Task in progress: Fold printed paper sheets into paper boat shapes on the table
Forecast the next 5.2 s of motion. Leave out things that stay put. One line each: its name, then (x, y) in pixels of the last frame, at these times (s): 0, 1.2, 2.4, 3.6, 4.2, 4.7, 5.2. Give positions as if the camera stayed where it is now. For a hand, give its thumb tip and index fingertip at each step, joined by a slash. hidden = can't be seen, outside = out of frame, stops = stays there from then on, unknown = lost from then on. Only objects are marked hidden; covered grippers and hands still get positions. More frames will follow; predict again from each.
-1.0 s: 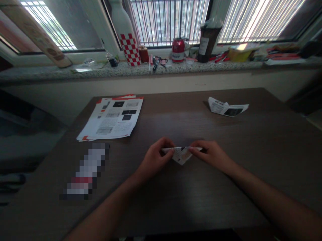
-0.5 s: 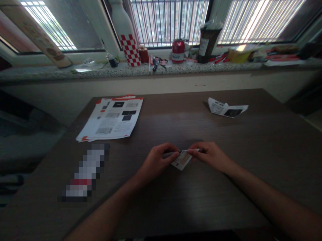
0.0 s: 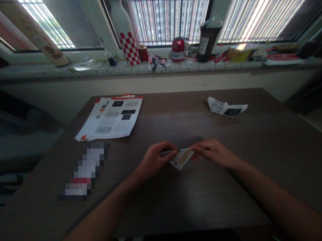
folded printed paper: (182, 159) (181, 154) (182, 146) (183, 146) (179, 149) (181, 152) (183, 153)
left hand: (177, 152)/(178, 153) (175, 148)/(174, 150) (179, 161)/(180, 147) (175, 162)/(179, 148) (177, 158)/(176, 146) (177, 159)/(178, 142) (176, 161)/(181, 145)
right hand: (192, 150)/(186, 154) (190, 145)/(188, 150) (188, 150)/(180, 138) (190, 146)/(187, 131) (188, 152)/(187, 145) (187, 154)/(186, 146) (191, 155)/(187, 143)

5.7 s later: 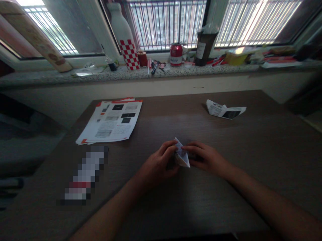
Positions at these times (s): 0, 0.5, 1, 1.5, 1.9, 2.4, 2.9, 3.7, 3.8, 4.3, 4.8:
left hand: (176, 166)/(181, 150) (177, 164)/(178, 155) (173, 156)/(173, 153) (174, 153)/(171, 153) (173, 152)/(169, 152) (173, 151)/(175, 145) (175, 153)/(175, 146) (172, 155)/(177, 151) (172, 154)/(176, 151) (176, 158)/(180, 152) (174, 157)/(181, 153)
right hand: (189, 161)/(180, 150) (190, 157)/(185, 152) (189, 155)/(189, 151) (187, 151)/(189, 147) (188, 150)/(188, 145) (186, 150)/(180, 142) (185, 150)/(179, 142) (187, 160)/(180, 143) (187, 158)/(181, 145) (189, 155)/(180, 149) (189, 157)/(180, 150)

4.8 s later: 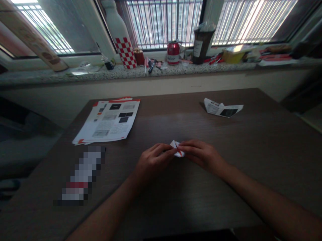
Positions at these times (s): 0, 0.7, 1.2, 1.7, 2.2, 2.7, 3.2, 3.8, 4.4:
left hand: (171, 156)/(178, 151) (173, 159)/(178, 156) (172, 159)/(177, 157) (175, 158)/(176, 154) (171, 149)/(171, 148) (171, 150)/(172, 148) (171, 148)/(171, 150) (168, 148)/(168, 143) (170, 153)/(173, 145)
right hand: (186, 155)/(177, 149) (186, 157)/(177, 152) (184, 160)/(176, 152) (186, 157)/(179, 153) (186, 146)/(184, 145) (185, 146)/(182, 148) (187, 143)/(185, 147) (186, 147)/(182, 139) (183, 158)/(175, 143)

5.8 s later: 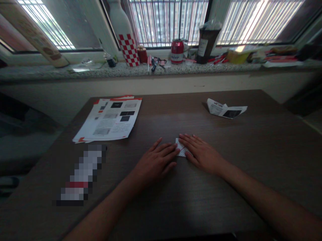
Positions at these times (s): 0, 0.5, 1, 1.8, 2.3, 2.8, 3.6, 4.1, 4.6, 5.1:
folded printed paper: (181, 148) (181, 150) (181, 149) (185, 148) (182, 145) (183, 148) (184, 148) (185, 147) (184, 153) (185, 154)
left hand: (176, 164)/(181, 152) (176, 167)/(181, 153) (176, 168)/(183, 157) (175, 167)/(182, 154) (176, 165)/(182, 155) (177, 149)/(178, 141) (180, 145)/(181, 144) (180, 145)/(178, 148) (182, 146)/(178, 152) (180, 143)/(178, 148)
right hand: (186, 154)/(178, 140) (187, 154)/(176, 142) (186, 154)/(177, 139) (186, 155)/(185, 133) (189, 152)/(185, 138) (188, 152)/(184, 136) (189, 147)/(188, 146) (190, 145)/(189, 148) (188, 147)/(189, 152) (190, 145)/(190, 150)

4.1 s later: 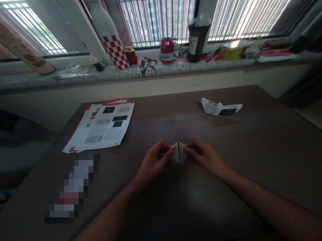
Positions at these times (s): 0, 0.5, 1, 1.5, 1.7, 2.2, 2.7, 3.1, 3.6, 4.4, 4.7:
folded printed paper: (179, 152) (179, 158) (179, 159) (172, 146) (175, 149) (179, 153) (175, 145) (176, 147) (176, 147) (174, 146) (174, 147)
left hand: (174, 150)/(172, 153) (176, 151)/(173, 157) (173, 148)/(172, 154) (165, 143)/(164, 145) (168, 145)/(167, 148) (170, 148)/(170, 148) (158, 140)/(157, 140) (160, 143)/(163, 142) (161, 144)/(159, 145) stops
right hand: (184, 149)/(184, 152) (182, 152)/(185, 157) (184, 150)/(185, 154) (188, 145)/(185, 143) (186, 149)/(184, 142) (188, 147)/(186, 146) (192, 141)/(191, 141) (194, 142)/(189, 142) (192, 142)/(193, 143) (187, 146)/(182, 139) (185, 151)/(176, 145)

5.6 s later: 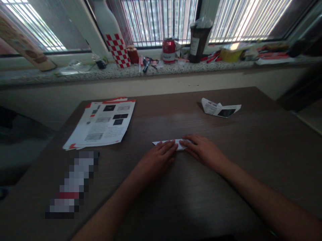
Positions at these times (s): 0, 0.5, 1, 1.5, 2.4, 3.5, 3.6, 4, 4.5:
left hand: (172, 159)/(180, 146) (175, 160)/(181, 145) (175, 162)/(179, 144) (175, 164)/(182, 149) (175, 165)/(180, 148) (174, 164)/(179, 148) (174, 164)/(178, 148) (177, 166)/(179, 149) (177, 166)/(180, 149)
right hand: (187, 150)/(180, 143) (186, 149)/(180, 142) (179, 163)/(177, 139) (180, 163)/(176, 140) (181, 148)/(177, 135) (184, 146)/(183, 130) (184, 146)/(183, 129) (182, 156)/(176, 141) (184, 153)/(178, 138)

